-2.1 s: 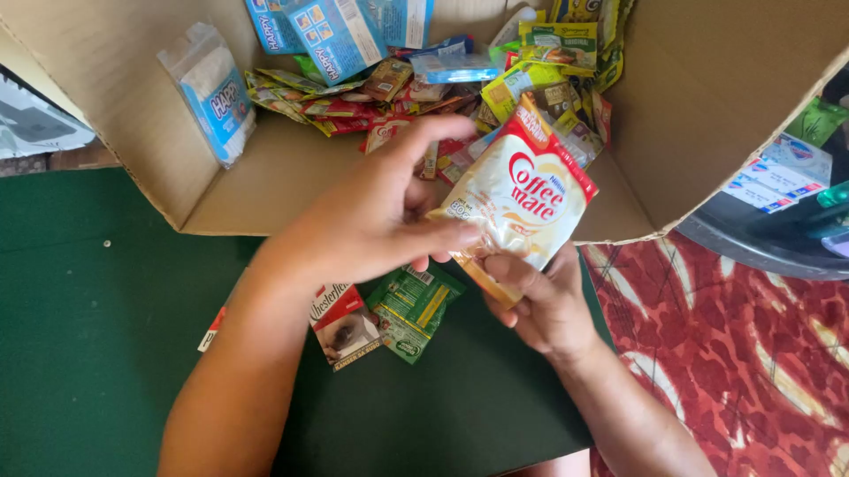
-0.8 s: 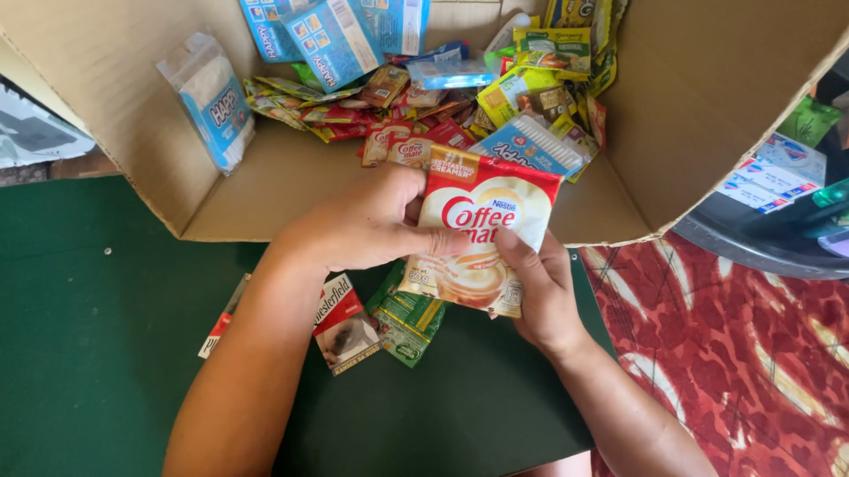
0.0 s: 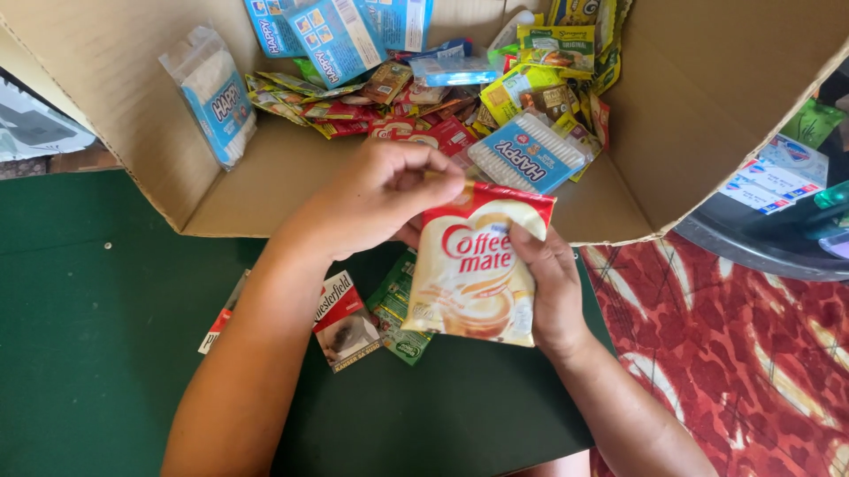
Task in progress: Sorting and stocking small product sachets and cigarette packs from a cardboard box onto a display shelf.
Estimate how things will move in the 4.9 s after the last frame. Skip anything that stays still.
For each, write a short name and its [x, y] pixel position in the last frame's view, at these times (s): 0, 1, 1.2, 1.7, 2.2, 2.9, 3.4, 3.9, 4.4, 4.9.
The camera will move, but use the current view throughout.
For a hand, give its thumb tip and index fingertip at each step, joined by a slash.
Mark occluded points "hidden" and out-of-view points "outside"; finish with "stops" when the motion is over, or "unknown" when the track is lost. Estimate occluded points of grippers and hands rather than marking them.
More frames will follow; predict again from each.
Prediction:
large Coffee mate pouch: [478, 262] [476, 233] [476, 235] [475, 229] [471, 219] [466, 206] [508, 217] [826, 279] outside outside
left hand: [460, 186]/[464, 189] [456, 270]/[457, 113] [442, 289]/[482, 197] [466, 211]/[456, 176] [447, 261]/[467, 165] [447, 256]/[455, 189] [483, 256]/[494, 203] [805, 334]/[841, 254] outside outside
right hand: [523, 231]/[495, 214] [493, 257]/[487, 215] [493, 259]/[487, 214] [559, 242]/[498, 245] [493, 275]/[485, 216] [482, 248]/[504, 189] [523, 261]/[525, 225] [810, 333]/[825, 288] outside outside

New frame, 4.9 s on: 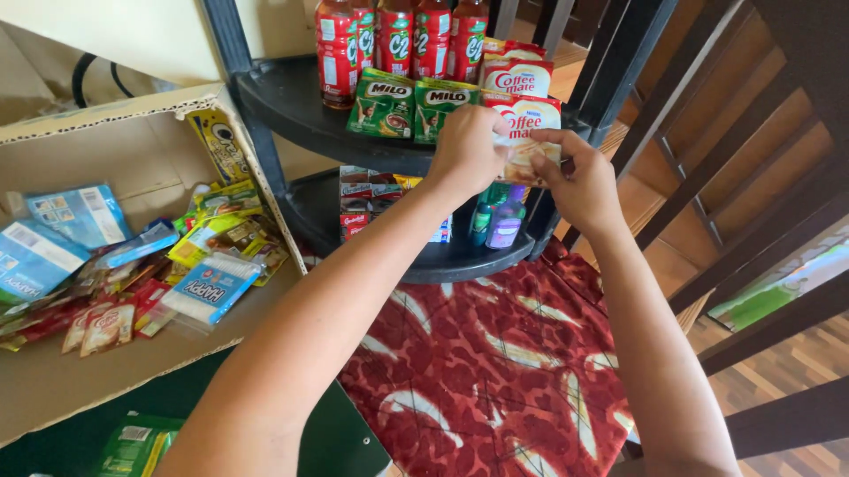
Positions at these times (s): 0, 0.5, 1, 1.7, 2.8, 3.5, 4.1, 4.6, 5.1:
large Coffee mate pouch: [520, 135] [527, 118] [516, 103] [509, 94] [515, 90] [515, 82] [516, 99] [516, 99] hidden
left hand: [510, 150]/[503, 133] [519, 129]/[511, 121] [521, 169]/[513, 110] [508, 182]/[502, 106] [491, 172]/[504, 109] [492, 174]/[510, 110] [180, 265]/[175, 242] [0, 319]/outside [74, 315]/[67, 314]
right hand: [532, 159]/[535, 135] [540, 126]/[544, 108] [541, 137]/[544, 116] [526, 125]/[530, 114] [533, 126]/[534, 113] [536, 124]/[539, 104] [282, 253]/[263, 237] [119, 300]/[118, 288] [149, 267]/[152, 265]

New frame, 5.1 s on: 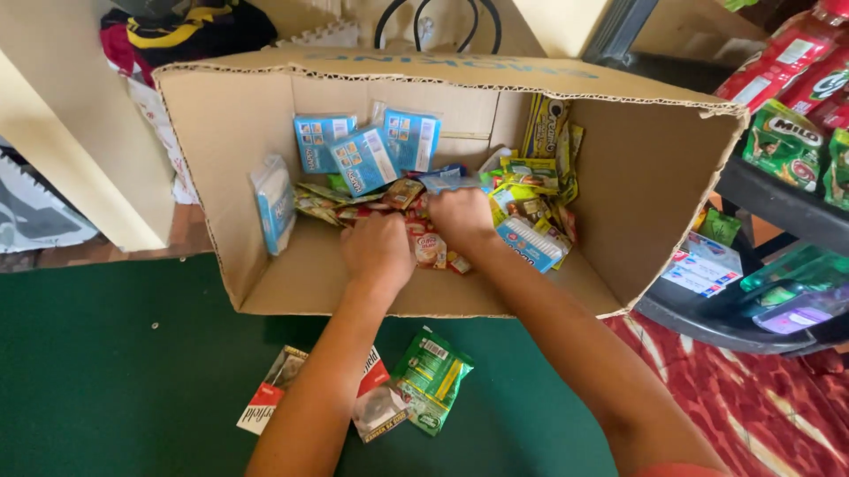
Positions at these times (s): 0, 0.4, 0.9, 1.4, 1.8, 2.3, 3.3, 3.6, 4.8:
small Coffee mate sachet: hidden hidden [480, 274] [492, 274] [490, 284] [482, 283] [481, 301] [483, 299] [479, 289]
left hand: [405, 239]/[398, 236] [433, 204]/[440, 233] [478, 282]/[479, 268] [478, 272]/[479, 261] [485, 297]/[486, 272] [479, 264]/[478, 263] [477, 312]/[472, 294] [482, 283]/[472, 285] [483, 284]/[478, 275]
right hand: [444, 214]/[445, 213] [449, 235]/[462, 242] [505, 269]/[497, 275] [516, 274]/[508, 264] [519, 266]/[507, 273] [503, 296]/[496, 307] [505, 286]/[493, 288] [510, 282]/[495, 288] [516, 293]/[505, 313]

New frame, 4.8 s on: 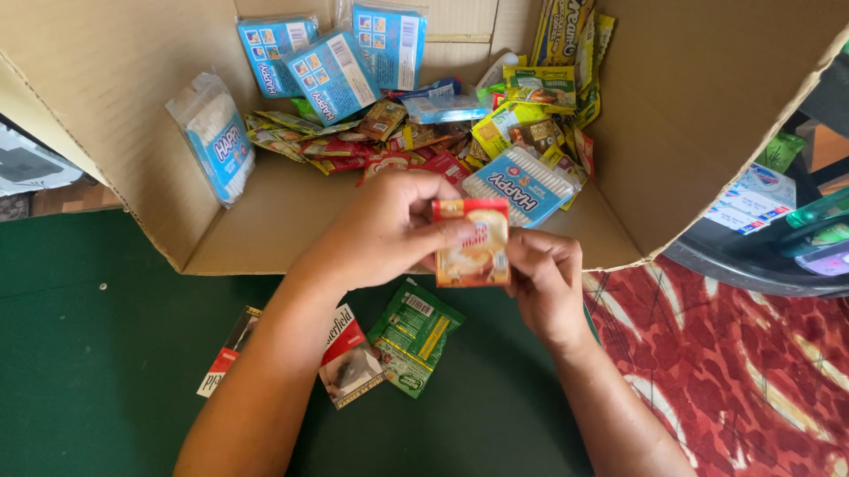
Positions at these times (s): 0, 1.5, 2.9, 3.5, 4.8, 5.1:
small Coffee mate sachet: [471, 242] [484, 259] [472, 248] [462, 243] [470, 246] [472, 250]
left hand: [474, 238]/[470, 225] [476, 251]/[483, 235] [465, 270]/[462, 249] [460, 231]/[454, 231] [463, 238]/[456, 238] [468, 240]/[462, 237]
right hand: [519, 247]/[505, 272] [520, 234]/[513, 240] [508, 232]/[497, 245] [489, 247]/[481, 259] [482, 260]/[470, 249] [486, 253]/[473, 240]

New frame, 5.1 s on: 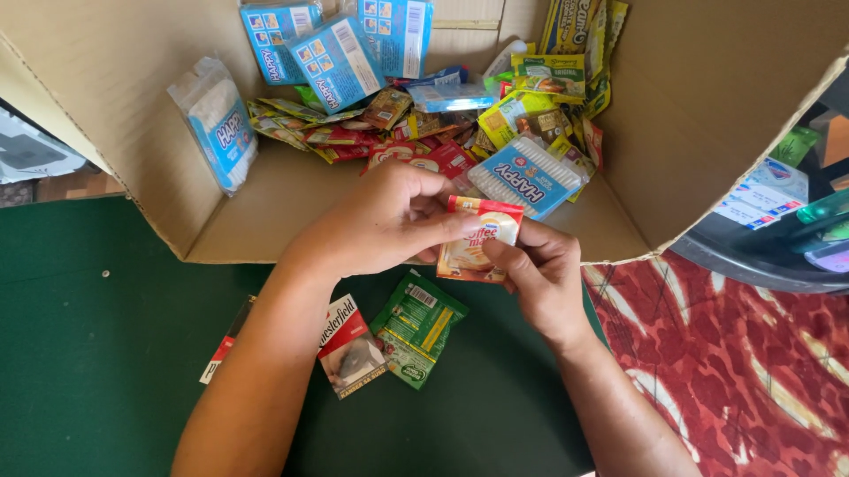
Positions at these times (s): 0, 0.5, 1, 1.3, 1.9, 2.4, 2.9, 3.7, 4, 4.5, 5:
small Coffee mate sachet: [479, 240] [476, 250] [481, 233] [482, 210] [687, 255] outside outside outside outside outside outside
left hand: [475, 230]/[469, 227] [474, 239]/[464, 234] [472, 251]/[456, 228] [473, 224]/[444, 179] [648, 308]/[670, 253] outside outside outside outside outside outside
right hand: [493, 244]/[480, 230] [516, 229]/[505, 256] [507, 230]/[493, 233] [509, 228]/[514, 219] [659, 321]/[692, 283] outside outside outside outside outside outside

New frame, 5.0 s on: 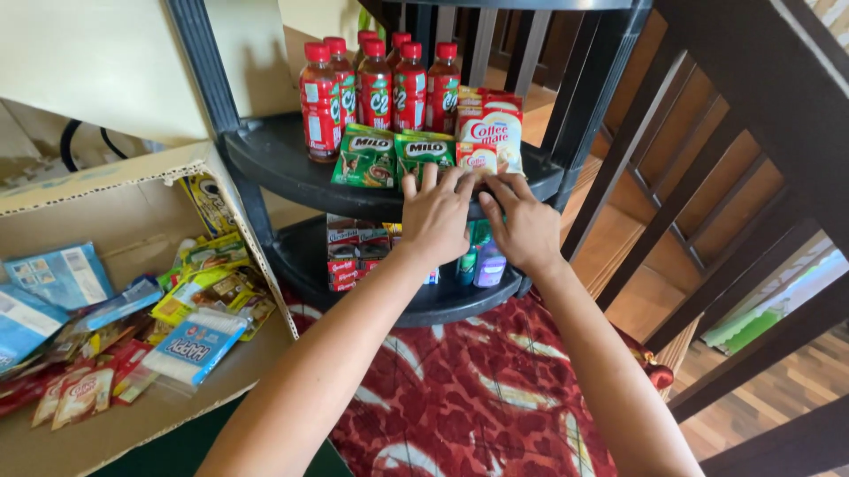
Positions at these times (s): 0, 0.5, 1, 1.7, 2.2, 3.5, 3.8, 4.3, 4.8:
left hand: [459, 230]/[468, 174] [464, 247]/[477, 177] [465, 240]/[470, 187] [456, 241]/[472, 181] [456, 242]/[471, 181] [456, 236]/[470, 181] [459, 236]/[475, 177] [376, 280]/[371, 242] outside
right hand: [483, 197]/[485, 176] [497, 172]/[503, 159] [491, 167]/[496, 156] [510, 179]/[506, 173] [511, 181]/[500, 166] [499, 187]/[492, 173] [502, 185]/[498, 166] [396, 253]/[396, 233] [84, 387]/[81, 369]

